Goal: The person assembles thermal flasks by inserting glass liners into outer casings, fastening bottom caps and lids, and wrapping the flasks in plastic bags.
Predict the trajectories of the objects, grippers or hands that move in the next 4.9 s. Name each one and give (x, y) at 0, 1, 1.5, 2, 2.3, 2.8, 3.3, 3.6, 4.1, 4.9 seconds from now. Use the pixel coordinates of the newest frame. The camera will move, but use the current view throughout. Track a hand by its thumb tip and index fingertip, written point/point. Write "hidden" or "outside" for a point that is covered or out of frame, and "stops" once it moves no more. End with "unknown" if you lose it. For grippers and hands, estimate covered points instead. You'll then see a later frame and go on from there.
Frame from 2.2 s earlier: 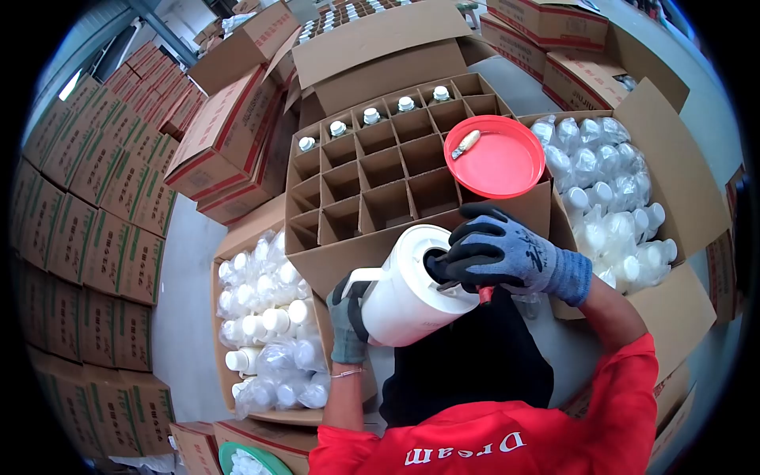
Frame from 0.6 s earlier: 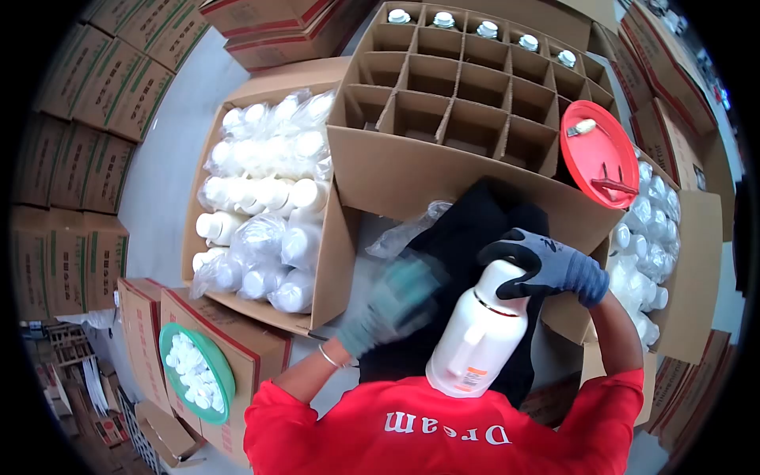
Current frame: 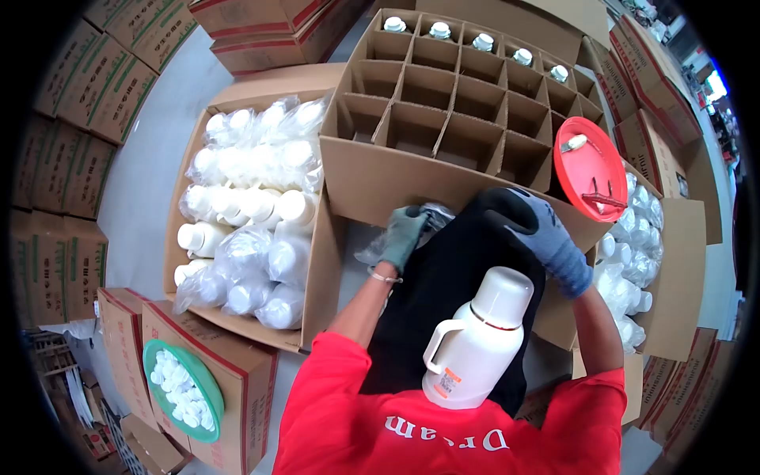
white thermal flask: (479, 344) (479, 344) (482, 347) (528, 278) (629, 233) (648, 280) (633, 297) (633, 297) (633, 297) hidden
clear plastic bag: (410, 235) (488, 264) (523, 347) (567, 269) (648, 231) (652, 275) (637, 295) (637, 295) (637, 295) hidden
lavender thermal flask casing: (629, 300) (629, 300) (629, 300) (629, 300) (622, 296) (669, 355) (612, 276) (499, 331) (485, 323) (485, 323)
lavender bottom cap with black center: hidden hidden hidden hidden hidden hidden hidden (521, 284) (509, 272) (480, 167)
lavender cup lid: (636, 299) (636, 299) (636, 299) (636, 299) (631, 295) (675, 372) (615, 349) (530, 391) (504, 387) (504, 387)
left hand: (426, 211)/(427, 211) (431, 319)/(440, 313) (484, 352)/(475, 333) (534, 290)/(525, 291) (632, 262)/(626, 262) (647, 296)/(646, 297) (655, 227)/(647, 242) (485, 251)/(499, 256) (413, 246)/(463, 239) (512, 194)/(511, 163)
right hand: (493, 225)/(493, 199) (541, 313)/(558, 299) (495, 419)/(496, 403) (641, 313)/(637, 315) (615, 294)/(608, 299) (658, 375)/(658, 372) (591, 349)/(606, 327) (579, 341)/(601, 301) (575, 279)/(577, 263) (517, 182)/(515, 137)

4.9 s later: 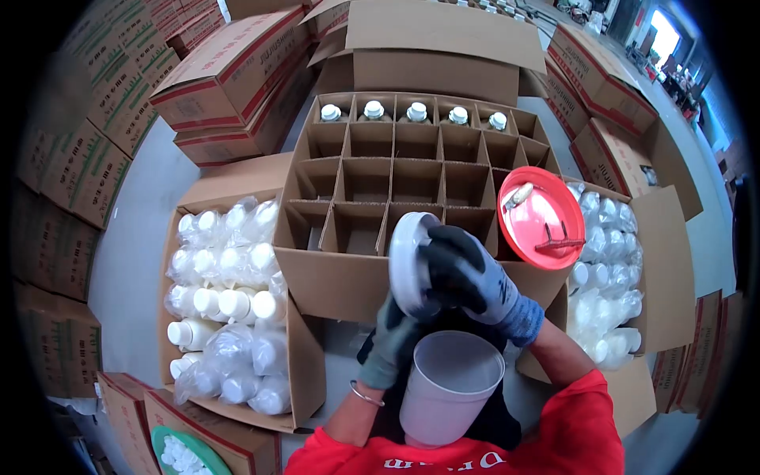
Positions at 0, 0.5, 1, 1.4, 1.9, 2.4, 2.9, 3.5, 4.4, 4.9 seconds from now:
lavender thermal flask casing: (449, 392) (468, 387) (477, 348) (454, 403) (454, 403) (394, 410) (379, 410) (352, 388) (370, 376) (368, 368)
lavender bottom cap with black center: (413, 264) (445, 203) stops
silver glass liner: (498, 121) (498, 121) (494, 112) (491, 211) (417, 378) (418, 390) (418, 399) (401, 390) hidden hidden
lavender cup lid: (468, 449) (468, 449) (468, 449) (468, 449) (468, 449) (479, 430) (469, 454) (469, 454) (463, 402) (441, 370)
left hand: (431, 302)/(432, 266) (450, 368)/(479, 326) (449, 321)/(469, 288) (465, 264)/(419, 191) (406, 397)/(385, 327) (364, 412)/(356, 385) (357, 400)/(356, 372) (348, 394)/(346, 370) (354, 397)/(347, 372) (346, 391)/(338, 364)
right hand: (437, 286)/(426, 248) (452, 153)/(462, 145) (497, 108)/(503, 92) (562, 207)/(548, 204) (508, 396)/(514, 365) (489, 447)/(475, 459) (448, 465)/(445, 407) (412, 444)/(423, 387) (470, 420)/(474, 378) (492, 416)/(500, 379)

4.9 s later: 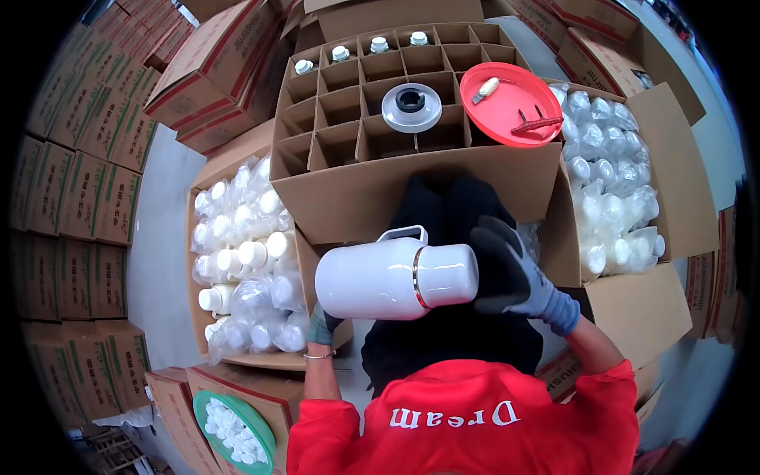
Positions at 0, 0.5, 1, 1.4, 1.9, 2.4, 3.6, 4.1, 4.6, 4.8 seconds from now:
lavender thermal flask casing: (374, 280) (414, 263) (443, 289) (443, 289) (443, 289) (443, 297) (452, 303) stops
lavender bottom cap with black center: (411, 107) (411, 107) (386, 112) (401, 143) (414, 155) (446, 195) (456, 257) (447, 246) (446, 262) (450, 260)
silver glass liner: hidden (398, 215) (441, 265) (441, 265) (441, 265) hidden hidden hidden hidden hidden
lavender cup lid: (449, 274) (450, 312) (449, 342) (449, 342) (449, 342) (451, 344) (455, 344) (456, 350) hidden hidden
left hand: (354, 304)/(344, 278) (391, 238)/(396, 216) (376, 168)/(378, 153) (374, 151)/(395, 142) (424, 183)/(407, 135) (445, 261)/(460, 209) (449, 294)/(463, 246) (426, 231)/(435, 230) (436, 265)/(445, 246) (439, 261)/(445, 242)
right hand: (482, 287)/(481, 243) (481, 227)/(488, 213) (403, 121)/(380, 98) (437, 139)/(429, 143) (433, 176)/(425, 125) (454, 188)/(436, 192) (453, 251)/(435, 231) (455, 247)/(446, 226) (453, 260)/(438, 233) (457, 252)/(440, 229)

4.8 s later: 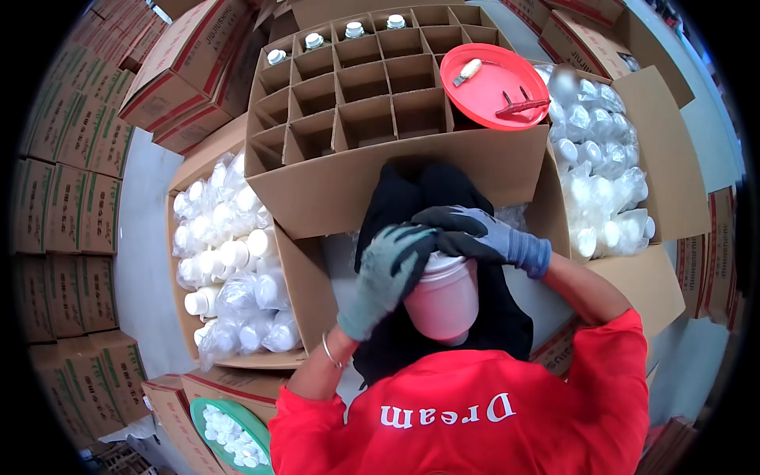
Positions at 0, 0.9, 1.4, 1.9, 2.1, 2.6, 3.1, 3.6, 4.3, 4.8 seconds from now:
red two-pronged wrench: (522, 106) (522, 106) (522, 106) (522, 106) (522, 106) (522, 106) (517, 106) (444, 213) (470, 195) (448, 260)
lavender thermal flask casing: (442, 302) (470, 309) (454, 320) (458, 306) (468, 287) (466, 254) (375, 238) (364, 240) (383, 228) (381, 253)
lavender bottom cap with black center: (437, 254) (521, 292) (515, 296) (526, 300) (541, 282) (544, 243) (414, 203) (392, 212) (433, 210) (411, 234)
left hand: (425, 257)/(430, 235) (437, 266)/(428, 239) (424, 296)/(433, 291) (444, 300)/(454, 279) (456, 279)/(467, 255) (432, 236)/(446, 214) (327, 229)/(331, 217) (327, 203)/(341, 207) (313, 212)/(324, 203) (345, 228)/(355, 228)
right hand: (444, 246)/(424, 222) (525, 301)/(534, 262) (522, 331)/(511, 302) (511, 314)/(506, 269) (523, 288)/(533, 240) (561, 267)/(532, 191) (519, 112)/(516, 89) (450, 198)/(411, 195) (467, 215)/(461, 185) (462, 254)/(424, 244)

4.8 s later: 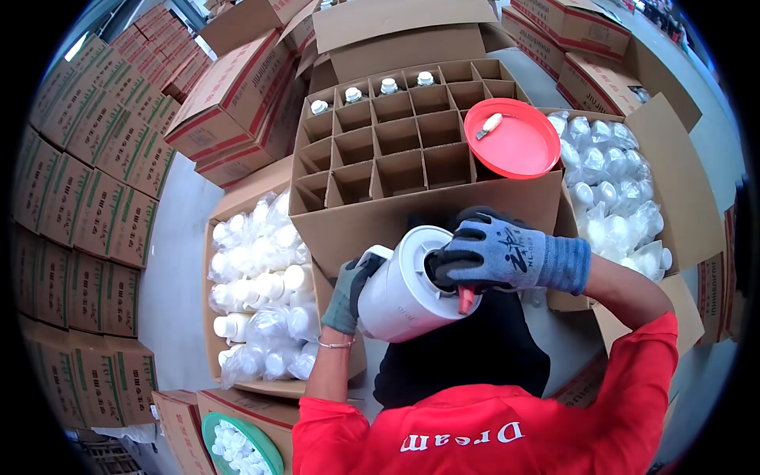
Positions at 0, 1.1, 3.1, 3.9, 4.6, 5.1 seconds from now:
red two-pronged wrench: (467, 291) (521, 156) stops
lavender thermal flask casing: (410, 291) (452, 342) (454, 345) stops
lavender cup lid: hidden (451, 269) (442, 286) (442, 286) (442, 286) (431, 300)
clear plastic bag: hidden hidden (439, 177) (390, 238) (422, 281) (449, 331)
left hand: (380, 263)/(388, 264) (459, 322)/(444, 266) (382, 159)/(396, 154) (369, 241)/(359, 223) (383, 349)/(405, 338) (431, 354)/(409, 340)
right hand: (478, 283)/(446, 273) (583, 179)/(583, 172) (420, 184)/(402, 138) (418, 197)/(407, 187) (504, 300)/(494, 283) (512, 391)/(502, 383)

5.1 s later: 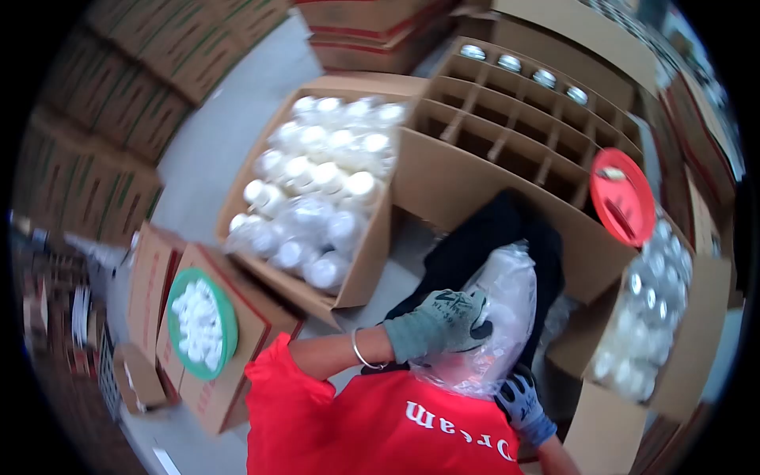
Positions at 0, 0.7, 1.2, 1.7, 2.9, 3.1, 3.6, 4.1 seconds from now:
lavender thermal flask casing: (481, 338) (272, 208) (294, 213) stops
lavender cup lid: (505, 285) (248, 199) hidden hidden hidden hidden hidden hidden
clear plastic bag: (489, 321) (267, 208) (290, 209) stops
white thermal flask: (246, 226) (246, 226) (243, 223) (240, 219) (532, 335) (541, 321) (533, 305) (535, 346)
white cup lid: (239, 223) (239, 223) (233, 220) (227, 217) (509, 204) (586, 232) (617, 182) (617, 182)
left hand: (482, 334)/(467, 309) (274, 227)/(270, 225) (250, 201)/(244, 201) (241, 215)/(215, 212) (502, 211)/(512, 184) (556, 259)/(563, 215) (508, 262)/(511, 238) (526, 286)/(538, 272)
right hand: (497, 407)/(495, 395) (414, 259)/(406, 239) (419, 239)/(416, 221) (413, 240)/(407, 223) (541, 277)/(572, 225) (585, 243)/(619, 194) (601, 225)/(631, 196) (531, 305)/(551, 260)

